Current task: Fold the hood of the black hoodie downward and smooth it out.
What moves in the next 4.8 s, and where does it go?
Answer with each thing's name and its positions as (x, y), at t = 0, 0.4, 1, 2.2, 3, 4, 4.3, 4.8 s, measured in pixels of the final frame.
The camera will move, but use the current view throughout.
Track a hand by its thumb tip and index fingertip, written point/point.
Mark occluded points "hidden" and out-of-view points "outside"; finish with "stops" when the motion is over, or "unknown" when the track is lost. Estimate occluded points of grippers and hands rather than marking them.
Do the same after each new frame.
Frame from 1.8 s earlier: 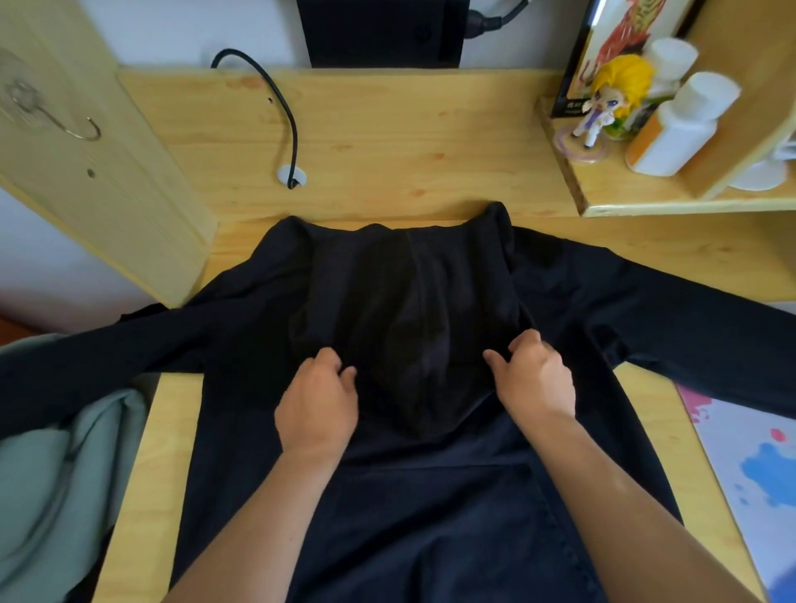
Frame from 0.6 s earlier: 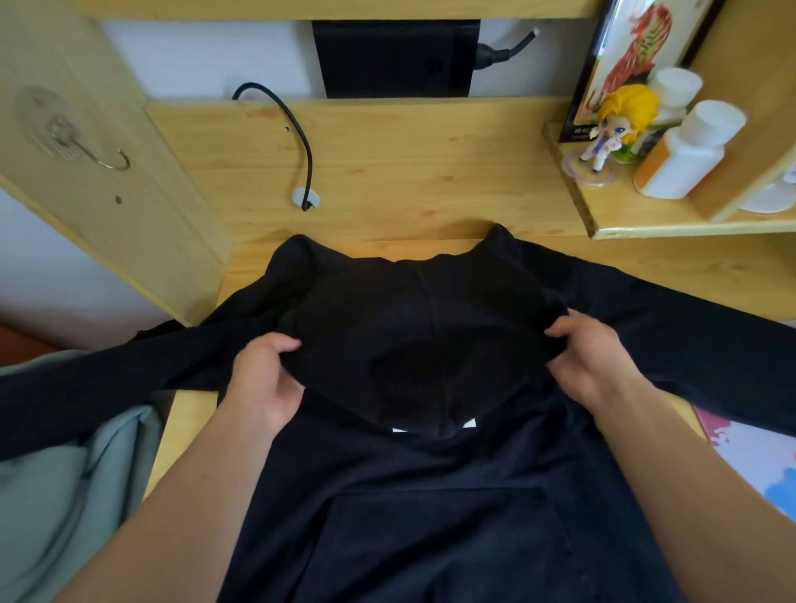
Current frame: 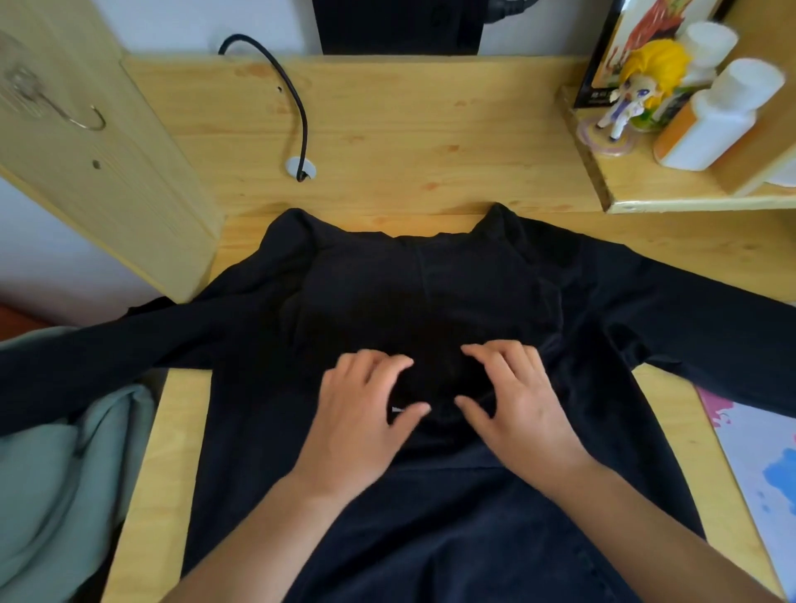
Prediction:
black hoodie: (433, 416) (431, 419) (435, 422) (429, 414) (427, 399) (430, 404) (419, 406) (432, 423)
left hand: (420, 403)/(409, 366) (401, 428)/(409, 413) (433, 402)/(416, 398) (381, 312)/(370, 275) (294, 254)/(297, 264) (367, 282)/(349, 247) (385, 340)/(366, 304) (436, 398)/(423, 348)
right hand: (465, 399)/(467, 356) (505, 412)/(480, 408) (451, 411)/(459, 400) (446, 296)/(457, 254) (519, 238)/(522, 255) (444, 270)/(460, 239) (420, 310)/(433, 264) (492, 354)/(481, 329)

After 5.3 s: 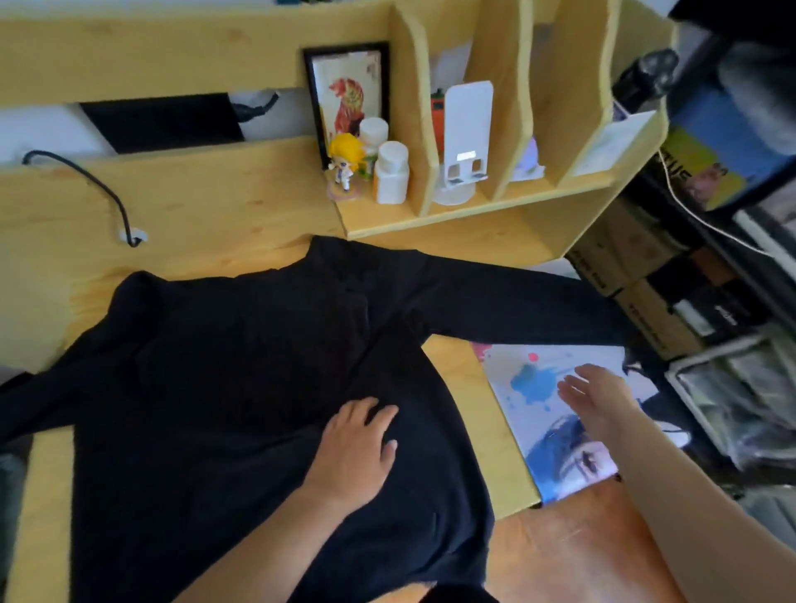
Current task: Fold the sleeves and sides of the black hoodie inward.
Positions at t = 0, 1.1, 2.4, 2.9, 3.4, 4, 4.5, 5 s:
black hoodie: (267, 416) (316, 429) (275, 439) (280, 434) (292, 426) stops
left hand: (393, 440)/(392, 404) (482, 525)/(474, 517) (245, 424)/(242, 446) (148, 440)/(156, 432) (189, 477)/(165, 476) (167, 499)/(139, 463) (229, 506)/(209, 451) (244, 520)/(235, 460)
right hand: (572, 376)/(574, 374) (633, 252)/(610, 250) (452, 387)/(448, 373) (429, 369)/(430, 333) (438, 354)/(434, 341) (459, 349)/(462, 331) (392, 333)/(393, 302) (262, 413)/(266, 364)

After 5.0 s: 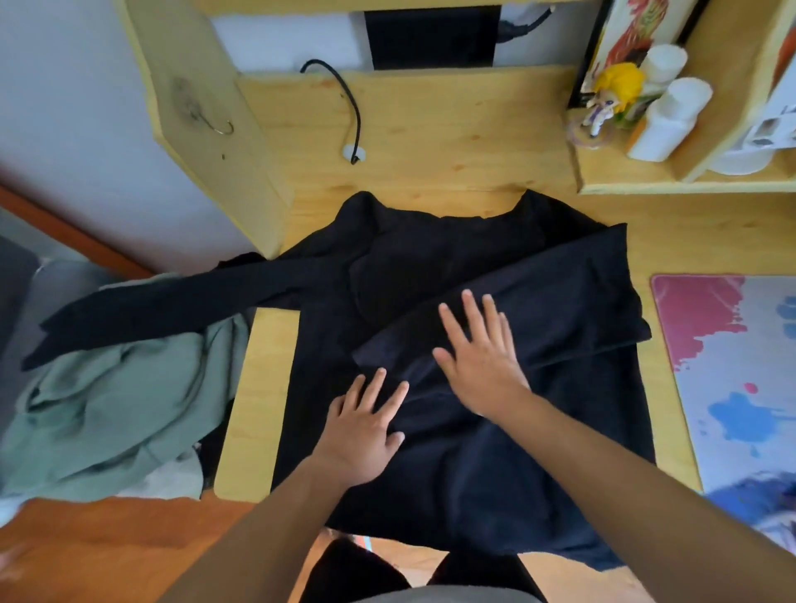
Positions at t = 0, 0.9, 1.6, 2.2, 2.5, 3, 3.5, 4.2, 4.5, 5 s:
black hoodie: (460, 367) (364, 373) (331, 362) (302, 368) (303, 352) (325, 341) (302, 361) (401, 410) (468, 387) (450, 382)
left hand: (400, 431)/(402, 379) (36, 310)/(43, 317) outside outside outside (34, 390)/(54, 399) outside (306, 378)/(303, 339) (349, 380)/(322, 353) (282, 339)/(274, 341)
right hand: (439, 347)/(450, 303) (252, 354)/(264, 317) (312, 360)/(291, 307) (261, 312)/(257, 287) (265, 310)/(278, 291) (242, 288)/(273, 273) (195, 337)/(224, 294) (602, 341)/(592, 303) (625, 429)/(614, 436) (623, 411)/(615, 398)

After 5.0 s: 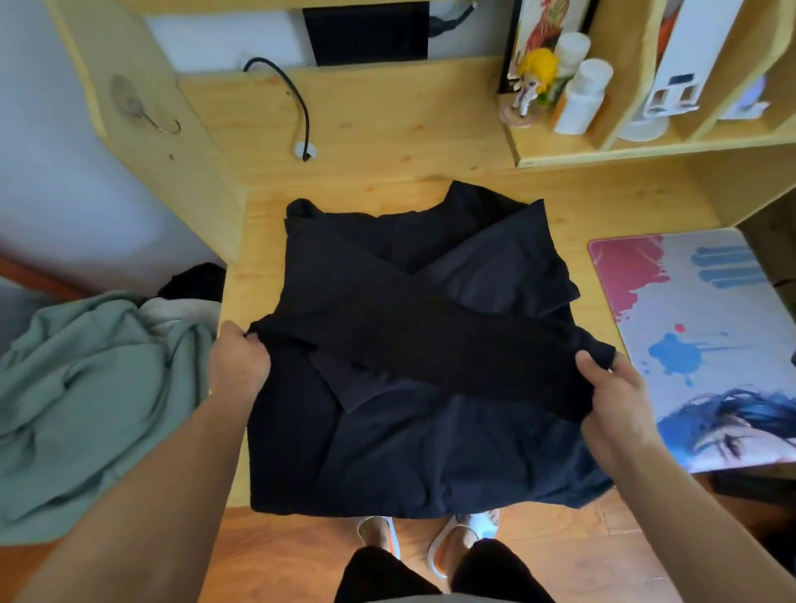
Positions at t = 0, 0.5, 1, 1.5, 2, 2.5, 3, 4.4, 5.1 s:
black hoodie: (423, 354) (410, 359) (407, 355) (407, 348) (408, 349) (403, 348) (412, 344) (465, 350) (447, 326)
left hand: (250, 338)/(242, 341) (259, 336)/(253, 314) (363, 311)/(343, 283) (310, 248)/(304, 241) (297, 235)/(296, 233) (303, 231)/(294, 205) (366, 288)/(344, 260) (433, 357)/(418, 322) (303, 452)/(279, 445)
right hand: (578, 355)/(570, 345) (567, 410)/(586, 393) (449, 316)/(465, 283) (450, 272)/(465, 239) (449, 273)/(466, 240) (451, 272)/(467, 240) (462, 283)/(484, 252) (497, 352)/(521, 317) (508, 490)/(507, 426)

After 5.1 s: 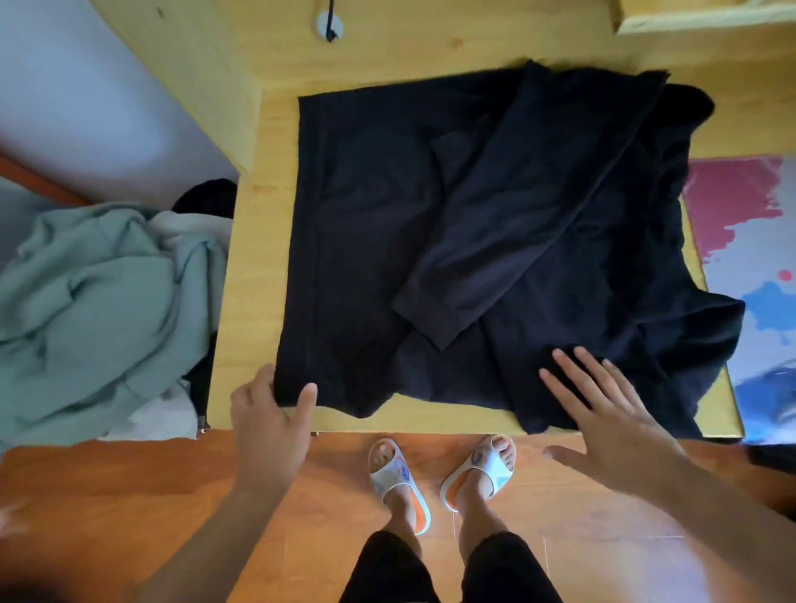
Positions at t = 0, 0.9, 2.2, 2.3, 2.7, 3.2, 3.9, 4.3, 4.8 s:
black hoodie: (491, 255) (477, 260) (464, 259) (466, 250) (471, 223) (455, 228) (436, 239) (437, 237) (428, 243)
left hand: (319, 382)/(294, 374) (261, 363)/(254, 372) (252, 347)/(259, 335) (255, 328)/(252, 320) (321, 290)/(338, 283) (279, 295)/(277, 287) (248, 324)/(248, 331) (252, 346)/(258, 371) (262, 372)/(262, 391)
right hand: (544, 443)/(549, 375) (593, 438)/(564, 365) (366, 309)/(354, 309) (393, 286)/(383, 283) (300, 214)/(307, 190) (328, 234)/(335, 231) (267, 192)/(268, 202) (299, 167)/(275, 152) (304, 124)/(298, 97)

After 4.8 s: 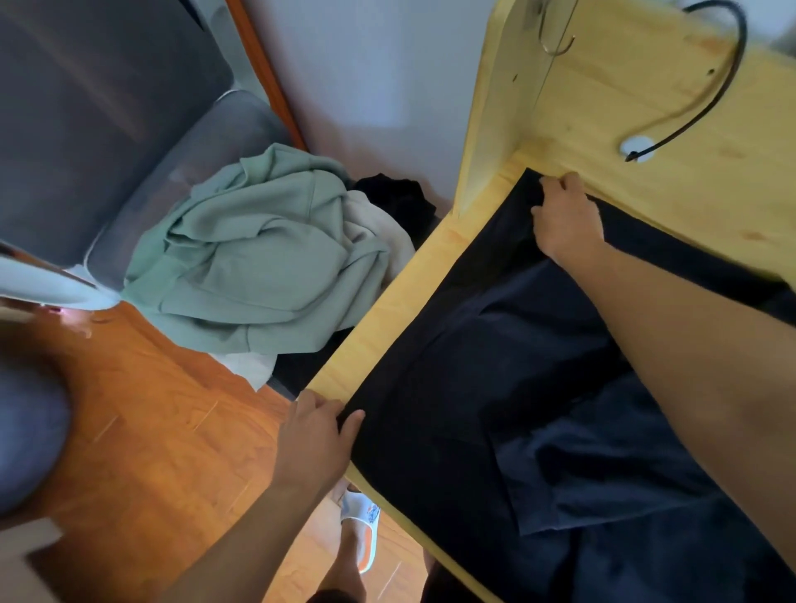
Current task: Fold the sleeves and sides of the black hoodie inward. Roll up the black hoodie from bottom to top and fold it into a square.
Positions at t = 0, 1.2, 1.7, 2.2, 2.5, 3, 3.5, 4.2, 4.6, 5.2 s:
black hoodie: (591, 416) (603, 458) (614, 470) (636, 501) (639, 518) outside (617, 548) (595, 501) (604, 498) (604, 494)
left hand: (358, 409)/(345, 422) (371, 489)/(374, 473) (384, 461)/(381, 460) (380, 466)/(384, 447) (369, 481)/(371, 462) outside (462, 426)/(454, 408) (475, 515)/(497, 460) (462, 469)/(464, 410) (509, 325)/(525, 289)
right hand: (541, 211)/(551, 183) outside unknown

